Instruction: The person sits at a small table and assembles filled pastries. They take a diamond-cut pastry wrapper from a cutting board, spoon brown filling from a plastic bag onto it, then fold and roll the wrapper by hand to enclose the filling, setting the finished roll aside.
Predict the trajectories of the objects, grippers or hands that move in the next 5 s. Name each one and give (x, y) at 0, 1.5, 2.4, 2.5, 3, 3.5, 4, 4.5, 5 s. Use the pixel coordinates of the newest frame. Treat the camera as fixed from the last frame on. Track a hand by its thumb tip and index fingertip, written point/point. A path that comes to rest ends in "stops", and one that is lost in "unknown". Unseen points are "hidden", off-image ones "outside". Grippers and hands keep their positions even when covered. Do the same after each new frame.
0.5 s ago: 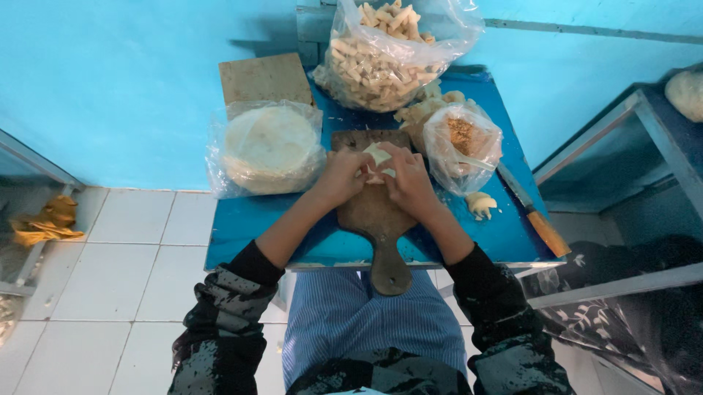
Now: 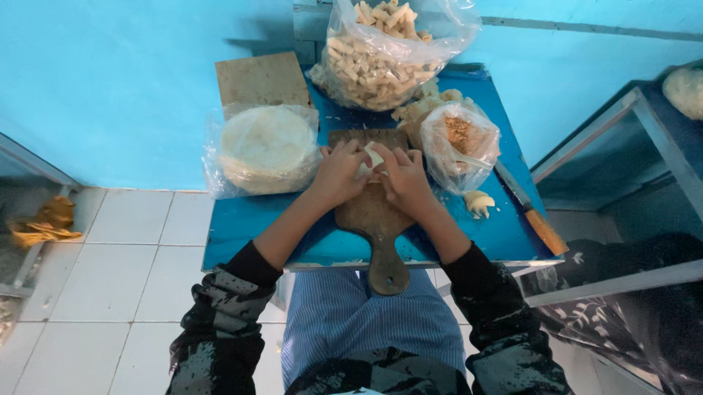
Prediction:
pale pastry wrapper: (375, 157) (373, 149) (451, 3) hidden hidden hidden hidden hidden hidden
small plastic spoon: (464, 159) (464, 159) (466, 157) (466, 157) (467, 156) (470, 142) (481, 144) (416, 153) (394, 163)
left hand: (365, 178)/(365, 170) (374, 153)/(361, 120) (374, 147)/(364, 120) (375, 148)/(366, 122) (382, 158)/(372, 132) (365, 169)/(351, 157) (360, 171)/(355, 159) (358, 160)/(352, 149) (362, 166)/(352, 148)
right hand: (378, 177)/(374, 146) (382, 156)/(392, 122) (459, 67)/(505, 18) (443, 88)/(468, 35) (477, 158)/(486, 143) (474, 139)/(487, 122) (515, 145)/(540, 134) (451, 148)/(467, 134) (418, 161)/(420, 152)

